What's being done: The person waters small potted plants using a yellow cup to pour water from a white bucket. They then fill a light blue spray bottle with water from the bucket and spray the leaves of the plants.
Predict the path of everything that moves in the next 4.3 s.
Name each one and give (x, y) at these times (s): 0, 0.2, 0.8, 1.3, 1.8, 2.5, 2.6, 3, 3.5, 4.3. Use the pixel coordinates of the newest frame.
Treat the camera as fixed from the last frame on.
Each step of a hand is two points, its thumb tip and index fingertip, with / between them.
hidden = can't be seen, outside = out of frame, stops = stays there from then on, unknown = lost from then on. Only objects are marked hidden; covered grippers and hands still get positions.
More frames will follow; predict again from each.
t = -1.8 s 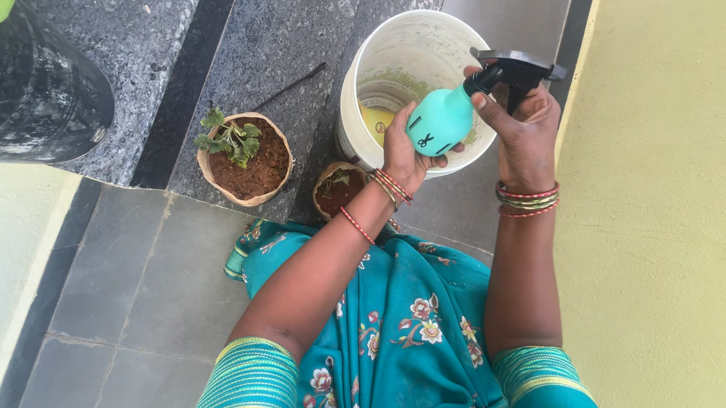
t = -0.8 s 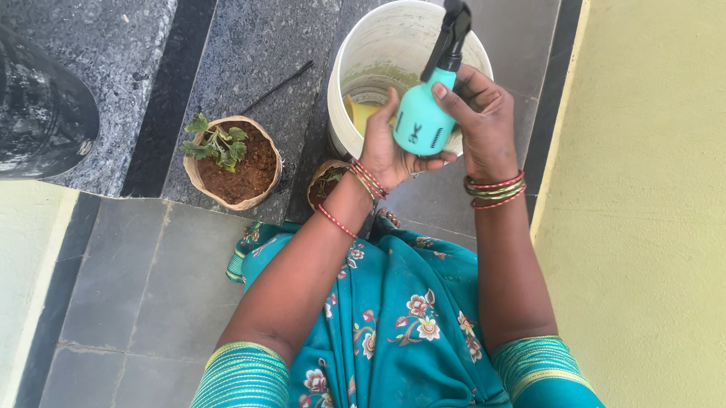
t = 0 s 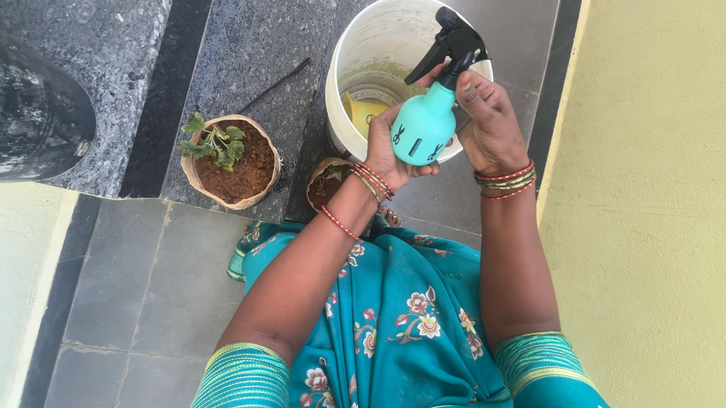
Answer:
light blue spray bottle: (424, 127) (422, 124) (427, 128) (399, 138) (360, 189) (342, 190) stops
black trigger spray head with tube: (456, 46) (448, 39) (462, 49) (407, 63) (329, 132) (308, 136) (307, 137) (308, 139) (309, 134) (326, 124)
left hand: (403, 101)/(443, 118) (400, 101)/(435, 115) (403, 98)/(435, 118) (378, 109)/(406, 128) (180, 132)/(183, 132) (230, 132)/(216, 122) (233, 133)/(220, 123) (237, 139)/(224, 132) (242, 133)/(225, 128) (301, 110)/(300, 116)
right hand: (468, 77)/(435, 76) (456, 73)/(428, 72) (412, 106)/(443, 43) (366, 111)/(373, 59) (324, 175)/(319, 151) (303, 178)/(306, 162) (301, 177)/(301, 156) (301, 176)/(305, 165) (301, 166)/(299, 160) (330, 158)/(305, 154)

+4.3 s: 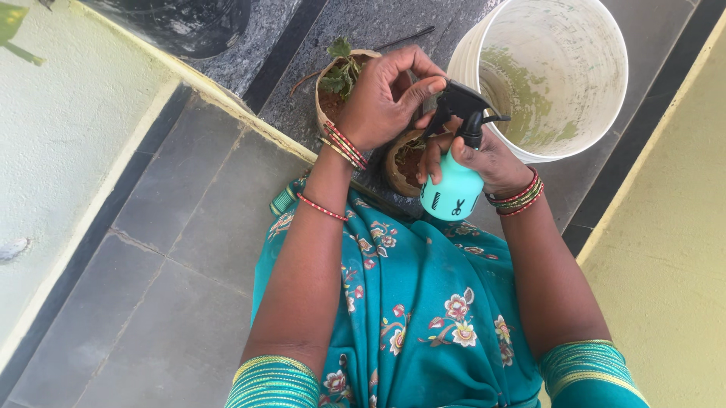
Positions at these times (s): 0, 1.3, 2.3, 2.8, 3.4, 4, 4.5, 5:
light blue spray bottle: (451, 187) (462, 152) (416, 187) (419, 187) stops
black trigger spray head with tube: (463, 108) (550, 86) (408, 117) (414, 111) stops
left hand: (442, 83)/(434, 89) (338, 39)/(334, 48) (333, 95)/(334, 79) (333, 97)/(331, 88) (321, 76)/(321, 70) (328, 100)/(327, 84) (333, 62)/(325, 63) (336, 50)/(327, 51)
right hand: (459, 146)/(421, 131) (470, 127)/(462, 117) (388, 139)/(390, 139) (394, 132)/(392, 142) (396, 137)/(399, 141) (393, 141)/(395, 142) (391, 139)/(396, 145) (393, 132)/(395, 135)

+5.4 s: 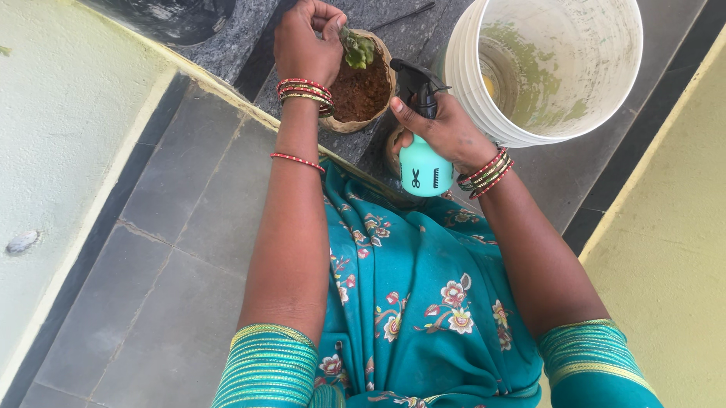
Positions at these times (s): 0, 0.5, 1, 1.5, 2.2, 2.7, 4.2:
light blue spray bottle: (425, 165) (419, 163) (418, 166) (416, 165) (421, 164) (425, 163) (469, 189)
black trigger spray head with tube: (417, 87) (414, 84) (411, 87) (406, 91) (411, 89) (418, 88) (481, 100)
left hand: (339, 16)/(335, 18) (336, 18)/(334, 12) (337, 23)/(335, 15) (336, 25)/(336, 18) (336, 25)/(336, 18) (333, 24)/(333, 17) (459, 98)/(461, 74)
right hand: (394, 105)/(400, 113) (387, 102)/(395, 118) (383, 105)/(389, 120) (381, 108)/(389, 121) (384, 107)/(391, 117) (392, 104)/(399, 114) (508, 126)/(450, 137)

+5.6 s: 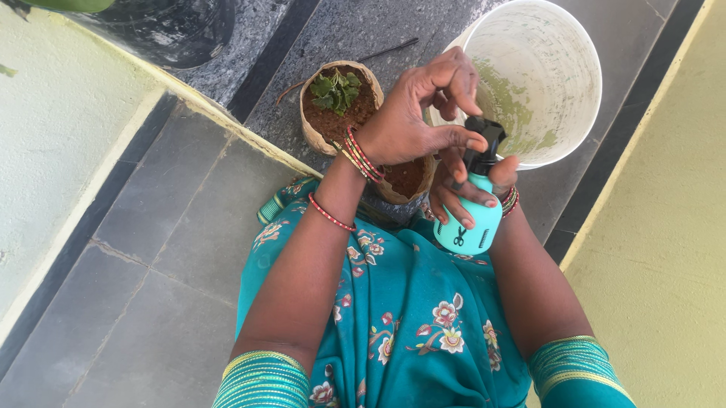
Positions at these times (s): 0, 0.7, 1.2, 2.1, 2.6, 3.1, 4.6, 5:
light blue spray bottle: (467, 218) (472, 217) (470, 248) (446, 237) (443, 237) (447, 234) (443, 241) (439, 232)
black trigger spray head with tube: (483, 139) (488, 141) (457, 190) (436, 183) (435, 183) (450, 174) (446, 181) (440, 178)
left hand: (483, 150)/(467, 118) (479, 150)/(495, 121) (405, 62)/(396, 65) (378, 74)/(373, 81) (394, 79)/(388, 88) (414, 78)/(406, 84) (429, 105)/(426, 106) (428, 99)/(426, 100)
right hand: (522, 158)/(465, 180) (526, 162)/(467, 180) (436, 202)/(449, 210) (417, 193)/(427, 204) (414, 193)/(425, 201) (428, 184)/(436, 187) (438, 186)/(439, 186) (419, 188)/(425, 193)

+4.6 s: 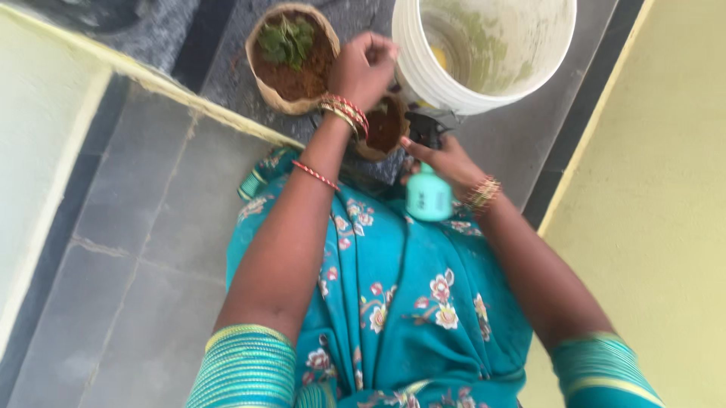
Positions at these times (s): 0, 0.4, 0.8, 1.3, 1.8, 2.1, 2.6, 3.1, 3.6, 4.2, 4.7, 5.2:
light blue spray bottle: (429, 193) (426, 185) (424, 184) (427, 184) (429, 154) (427, 104) (427, 87) (426, 101) (429, 99) (426, 98) stops
black trigger spray head with tube: (424, 129) (420, 128) (417, 130) (419, 127) (468, 89) (498, 34) (519, 37) (486, 49) (499, 49) (507, 47) (520, 62) (512, 47)
left hand: (395, 46)/(391, 48) (391, 38)/(390, 41) (396, 34)/(389, 47) (395, 38)/(389, 47) (414, 55)/(406, 48) (409, 66)/(438, 81) (389, 62)/(413, 62) (391, 69)/(429, 84) (395, 66)/(432, 84) (392, 64)/(426, 80) (386, 59)/(416, 66) (387, 61)/(418, 69)
right hand: (417, 135)/(418, 135) (399, 141)/(406, 146) (394, 143)/(404, 148) (396, 141)/(409, 151) (430, 99)/(436, 92) (471, 61)/(465, 40) (489, 61)/(479, 50) (477, 72)/(470, 48) (485, 74)/(481, 22) (480, 66)/(533, 14) (476, 64)/(535, 17) (487, 62)/(538, 30)

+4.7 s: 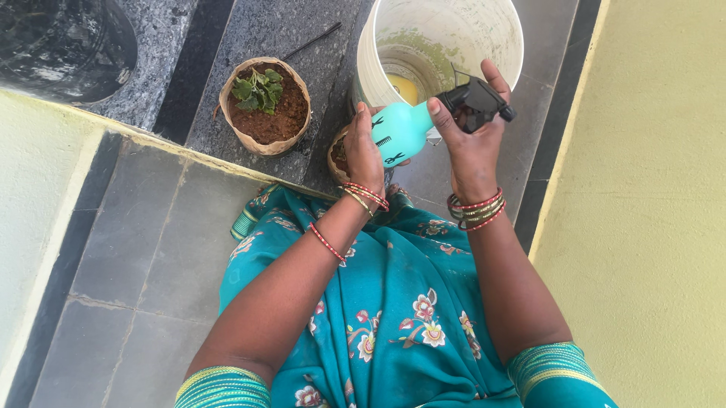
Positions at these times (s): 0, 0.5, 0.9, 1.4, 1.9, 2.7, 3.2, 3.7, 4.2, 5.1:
light blue spray bottle: (399, 131) (400, 131) (393, 126) (405, 138) (420, 142) (384, 129) (382, 127) (384, 123) (386, 126) (389, 132)
black trigger spray head with tube: (476, 100) (469, 87) (455, 68) (469, 89) (478, 83) (557, 91) (631, 92) (548, 112) (576, 93) (667, 105)
left hand: (359, 106)/(387, 108) (360, 107)/(390, 110) (352, 106)/(385, 103) (383, 110)/(409, 114) (400, 124)/(414, 116) (353, 110)/(383, 99) (351, 108)/(380, 99) (355, 106)/(384, 98) (355, 104)/(386, 96) (362, 95)/(399, 96)
right hand: (437, 105)/(484, 60) (446, 102)/(491, 70) (433, 105)/(467, 95) (424, 115)/(435, 91) (454, 105)/(453, 95) (585, 95)/(539, 58) (606, 113)/(587, 87) (559, 93)/(556, 84) (576, 98)/(560, 78) (646, 127)/(626, 86)

